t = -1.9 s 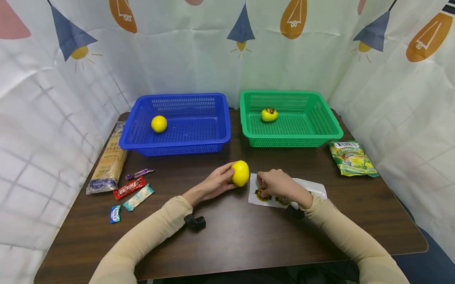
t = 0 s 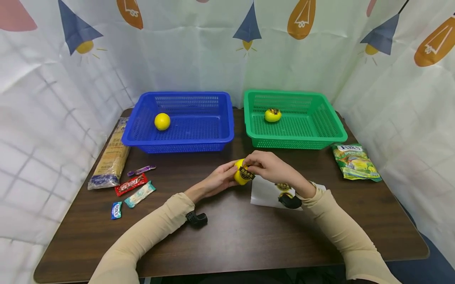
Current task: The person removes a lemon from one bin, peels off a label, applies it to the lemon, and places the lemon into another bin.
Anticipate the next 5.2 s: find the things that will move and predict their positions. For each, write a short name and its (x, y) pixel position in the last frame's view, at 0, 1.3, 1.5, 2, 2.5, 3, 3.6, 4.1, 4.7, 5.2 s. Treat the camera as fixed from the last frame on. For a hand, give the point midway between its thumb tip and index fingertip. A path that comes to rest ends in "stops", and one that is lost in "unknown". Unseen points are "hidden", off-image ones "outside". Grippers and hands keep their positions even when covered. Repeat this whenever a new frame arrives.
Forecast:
yellow lemon: (242, 172) (239, 169) (238, 168) (242, 163) (242, 161) (240, 162) (241, 164) (243, 166) stops
black and yellow round sticker: (247, 173) (241, 172) (240, 169) (243, 161) (242, 163) (241, 165) (241, 164) (244, 165) (245, 170) (244, 173)
left hand: (235, 164) (234, 162) (232, 160) (234, 155) (234, 152) (232, 153) (232, 153) (235, 157) (238, 161) (239, 165)
right hand: (239, 169) (233, 163) (235, 160) (232, 155) (234, 151) (236, 151) (238, 150) (232, 160) (233, 165) (232, 168)

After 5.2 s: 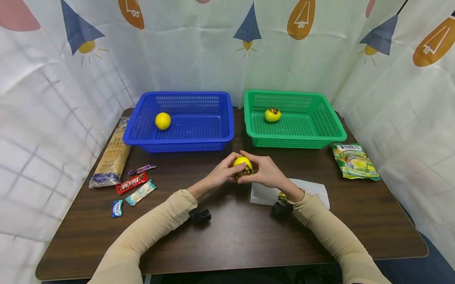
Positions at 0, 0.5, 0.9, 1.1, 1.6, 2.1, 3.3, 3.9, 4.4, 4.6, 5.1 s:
yellow lemon: (242, 168) (243, 170) (242, 166) (241, 164) (244, 164) (245, 162) (297, 98) (306, 91) (292, 111) (290, 115) (290, 118)
black and yellow round sticker: (244, 171) (244, 173) (241, 167) (241, 165) (243, 165) (247, 164) (297, 97) (306, 90) (294, 108) (292, 113) (291, 117)
left hand: (239, 164) (238, 166) (236, 157) (234, 154) (235, 153) (230, 153) (218, 141) (183, 90) (159, 93) (156, 101) (155, 115)
right hand: (232, 166) (233, 168) (233, 166) (231, 165) (230, 164) (234, 164) (287, 96) (298, 91) (287, 113) (285, 117) (284, 119)

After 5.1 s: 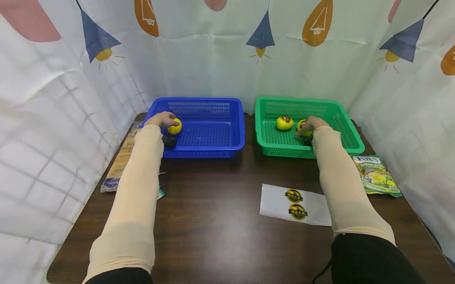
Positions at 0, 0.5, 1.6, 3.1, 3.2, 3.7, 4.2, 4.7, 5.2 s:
yellow lemon: (304, 127) (317, 127) stops
yellow lemon: (174, 126) (175, 125) (197, 105) (246, 181) stops
black and yellow round sticker: (304, 124) hidden (320, 130) stops
black and yellow round sticker: (294, 196) (294, 196) hidden (292, 195) (293, 195) (295, 196) (296, 190) (297, 198) (297, 185)
white sticker backing sheet: (300, 205) (300, 205) (300, 205) (300, 205) (300, 205) (300, 205) (298, 198) stops
left hand: (167, 120) (168, 121) (190, 99) (241, 179) stops
right hand: (297, 127) (273, 104) (230, 140) (286, 196) (287, 197) (290, 198) (293, 192) (293, 201) (295, 186)

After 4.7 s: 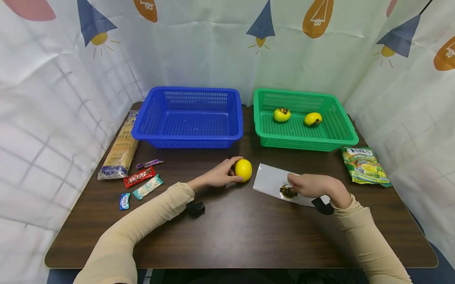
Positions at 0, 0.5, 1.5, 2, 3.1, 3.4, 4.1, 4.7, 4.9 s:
black and yellow round sticker: (292, 189) (292, 176) (289, 172) (291, 165) (246, 162) (246, 164) (245, 166) stops
right hand: (288, 191) (290, 177) (284, 183) (285, 177) (241, 162) (240, 162) (239, 163) (236, 162) (237, 166)

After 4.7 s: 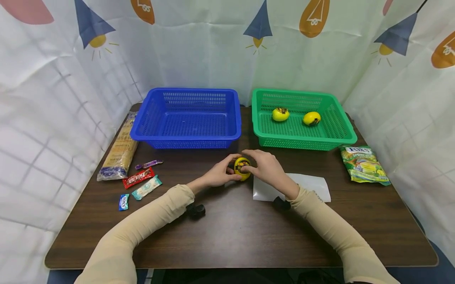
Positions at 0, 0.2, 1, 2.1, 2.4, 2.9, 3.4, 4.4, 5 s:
yellow lemon: (242, 169) (243, 170) (249, 162) (250, 162) (251, 163) (251, 164) (251, 167) stops
black and yellow round sticker: (243, 166) (243, 168) (250, 160) (250, 162) (251, 162) (251, 163) (251, 163) (252, 162) (252, 166)
left hand: (235, 167) (236, 168) (243, 150) (243, 151) (242, 151) (242, 151) (239, 154) (243, 157) (244, 159)
right hand: (235, 162) (235, 165) (242, 153) (246, 154) (247, 153) (248, 153) (249, 153) (245, 156) (245, 160)

